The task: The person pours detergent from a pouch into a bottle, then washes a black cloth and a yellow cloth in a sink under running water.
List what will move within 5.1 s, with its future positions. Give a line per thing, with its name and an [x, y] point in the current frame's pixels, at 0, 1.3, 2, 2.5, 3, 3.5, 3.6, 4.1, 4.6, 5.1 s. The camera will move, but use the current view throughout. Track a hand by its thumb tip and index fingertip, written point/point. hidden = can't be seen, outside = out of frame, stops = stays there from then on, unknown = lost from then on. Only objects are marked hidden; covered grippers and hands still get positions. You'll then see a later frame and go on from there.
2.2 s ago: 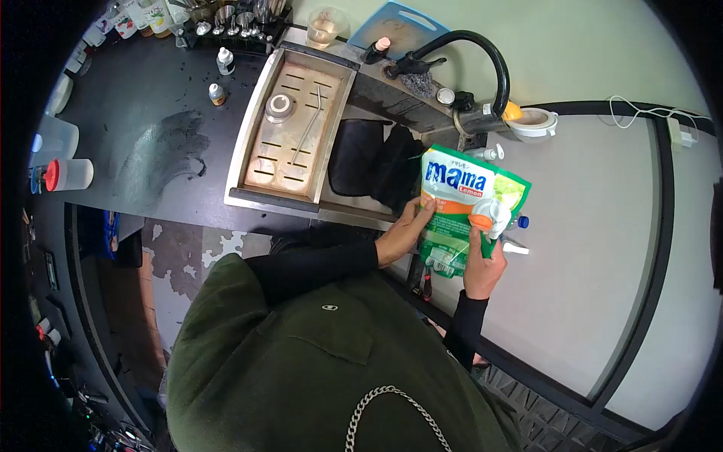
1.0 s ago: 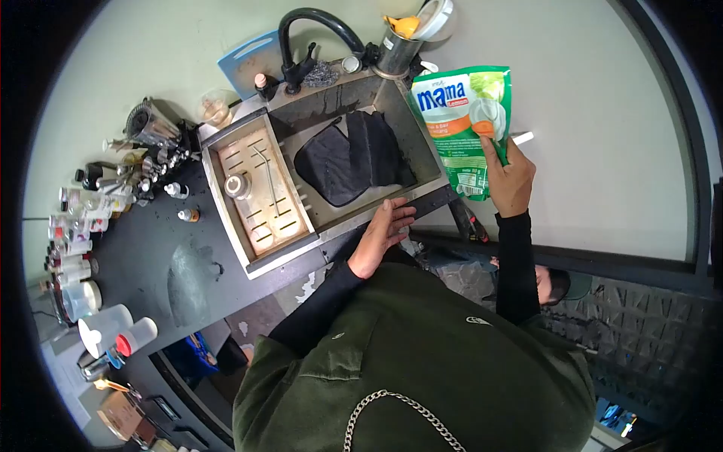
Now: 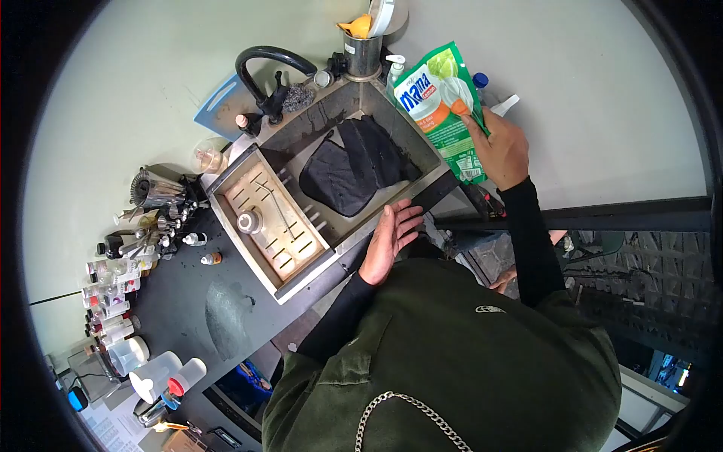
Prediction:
green detergent pouch: [444, 110] [311, 165] [479, 176] [610, 383] outside [362, 333] [358, 311] [335, 224] [326, 221] [322, 234]
left hand: [386, 208]/[410, 202] [380, 217]/[405, 211] [387, 98]/[376, 49] [454, 181]/[473, 159] [410, 373]/[416, 369] [390, 361]/[388, 356] [396, 351]/[396, 347] [415, 315]/[419, 310] [413, 314]/[418, 307] [405, 327]/[406, 322]
right hand: [468, 119]/[477, 117] [408, 148]/[411, 134] [448, 149]/[448, 134] [500, 198]/[531, 143] [446, 323]/[437, 317] [387, 277]/[389, 273] [378, 261]/[381, 258] [334, 195]/[336, 189] [324, 197]/[324, 187] [405, 299]/[394, 289]

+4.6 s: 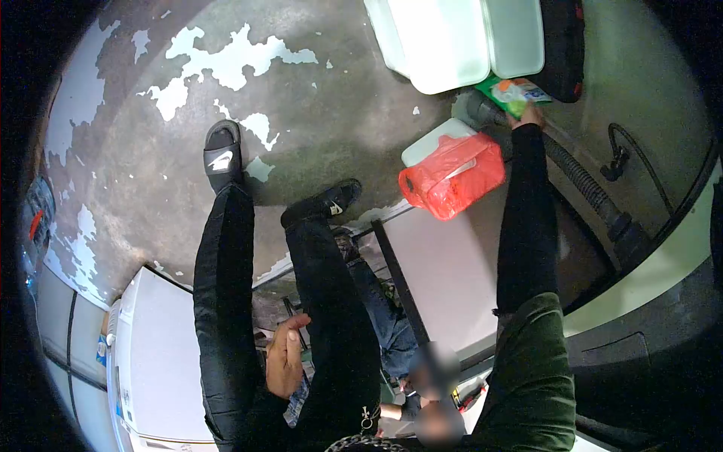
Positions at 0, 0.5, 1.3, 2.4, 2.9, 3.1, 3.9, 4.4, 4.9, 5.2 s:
green detergent pouch: [512, 93] [532, 97] hidden hidden hidden hidden hidden hidden hidden hidden
squeeze bottle with red cap: hidden hidden hidden hidden hidden hidden [640, 331] [619, 349] [631, 355] [624, 351]
left hand: [290, 330]/[302, 320] [269, 357]/[267, 331] unknown
right hand: [524, 95]/[529, 99] [300, 259]/[323, 225] outside unknown

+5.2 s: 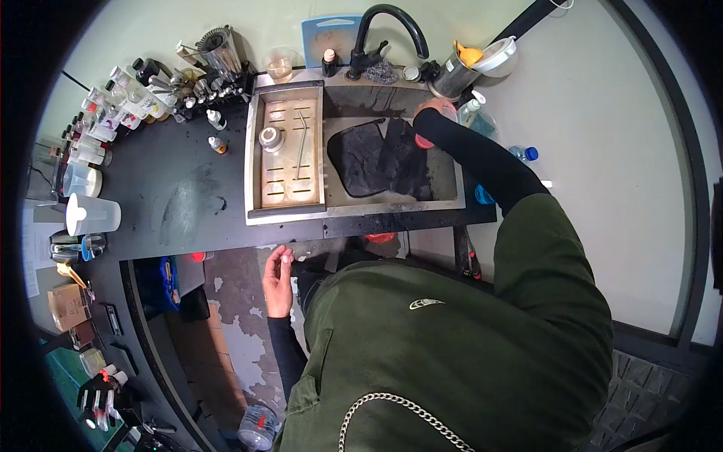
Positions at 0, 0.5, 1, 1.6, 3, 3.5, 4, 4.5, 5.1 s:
squeeze bottle with red cap: [428, 136] [428, 124] [433, 144] [425, 151] [407, 138] [410, 148] [242, 186] [129, 203] [139, 202]
left hand: [285, 258]/[284, 247] [283, 256]/[282, 246] [284, 254]/[281, 243] [280, 250]/[278, 240] [288, 249]/[287, 238] [295, 224]/[294, 209] [245, 209]/[229, 183] [131, 207]/[120, 203] [177, 203]/[151, 211]
right hand: [431, 125]/[431, 117] [433, 123]/[433, 116] [444, 130]/[448, 124] [439, 153]/[443, 140] [420, 147]/[421, 122] [404, 164]/[420, 144] [244, 215]/[258, 167] [225, 229]/[226, 215] [311, 234]/[311, 222]

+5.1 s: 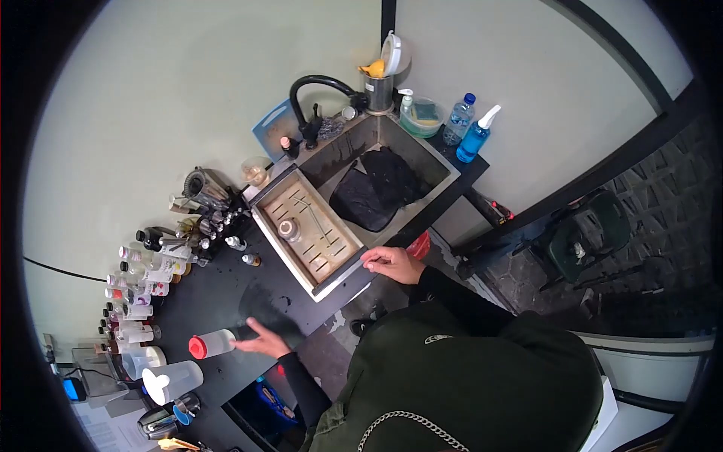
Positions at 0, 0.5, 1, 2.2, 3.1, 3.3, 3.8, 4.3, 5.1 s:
black cloth: [359, 199] [359, 199] [359, 199] [359, 199] [359, 199] [359, 199] [359, 199] [366, 199] [383, 156]
left hand: [249, 319]/[230, 340] [377, 217]/[366, 210] [353, 175]/[346, 176] [342, 124]/[336, 124] [349, 162]/[343, 162] [345, 184]/[339, 180] [331, 105]/[325, 108] [349, 185]/[339, 181] [380, 142]/[378, 145]
right hand: [371, 266]/[364, 260] [460, 203]/[454, 199] [464, 194]/[458, 191] [468, 173]/[464, 170] [455, 186]/[452, 184] [449, 186]/[446, 184] [452, 184]/[449, 183] [458, 188]/[454, 186] [413, 157]/[409, 150]

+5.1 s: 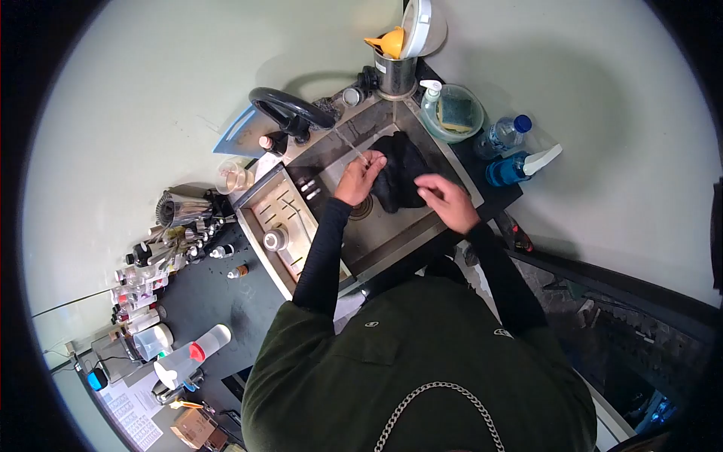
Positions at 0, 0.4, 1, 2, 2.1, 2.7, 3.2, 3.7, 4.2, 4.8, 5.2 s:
black cloth: [385, 179] [362, 158] [377, 155] [369, 159] [370, 156] [349, 175] [348, 182] stops
black cloth: [412, 167] [412, 167] [412, 167] [412, 167] [412, 167] [412, 167] [412, 167] [395, 162] [378, 173] [363, 149] [363, 150]
left hand: [383, 161]/[382, 160] [345, 149]/[348, 144] [378, 163]/[370, 157] [377, 160]/[375, 152] [379, 159]/[377, 155] [345, 167]/[348, 179] [390, 182]/[380, 183] [372, 174]/[382, 175] [360, 161]/[361, 156] [346, 153]/[356, 148] [354, 151]/[355, 149]
right hand: [423, 194]/[420, 181] [355, 142]/[364, 146] [383, 157]/[379, 156] [387, 159]/[377, 159] [382, 157]/[371, 162] [375, 185]/[372, 184] [434, 171]/[436, 161] [409, 170]/[417, 160] [375, 158]/[363, 161] [369, 145]/[362, 148] [366, 154]/[363, 153]

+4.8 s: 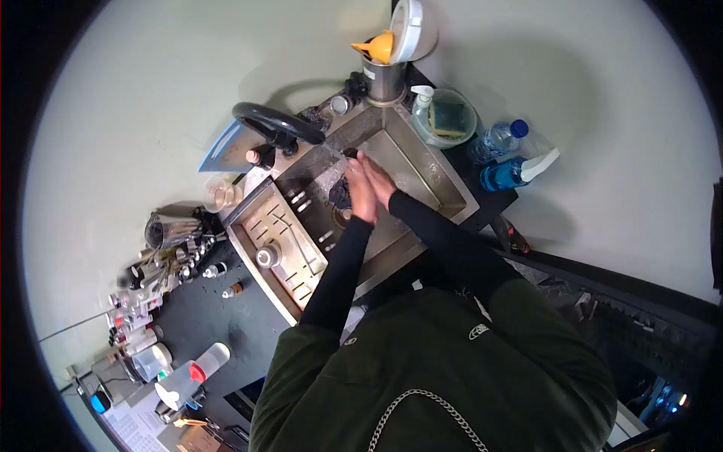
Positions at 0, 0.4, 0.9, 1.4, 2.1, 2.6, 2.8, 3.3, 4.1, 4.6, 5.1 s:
black cloth: [354, 158] [354, 160] [360, 181] [351, 165] [345, 149] [334, 166] hidden hidden hidden [325, 176] [340, 170]
left hand: [336, 164]/[345, 157] [344, 162]/[345, 159] [340, 168]/[353, 165] [356, 163]/[350, 158] [348, 151]/[342, 146] [344, 160]/[351, 163] [341, 150]/[347, 143] [345, 164]/[328, 148] [332, 158]/[346, 157] [322, 157]/[313, 135] [361, 157]/[357, 160]
right hand: [360, 155]/[352, 158] [356, 164]/[353, 163] [361, 157]/[358, 157] [361, 158]/[348, 158] [353, 142]/[337, 148] [350, 160]/[343, 160] [339, 156]/[332, 149] [347, 146]/[327, 153] [334, 163]/[332, 154] [342, 160]/[323, 164] [358, 151]/[343, 160]

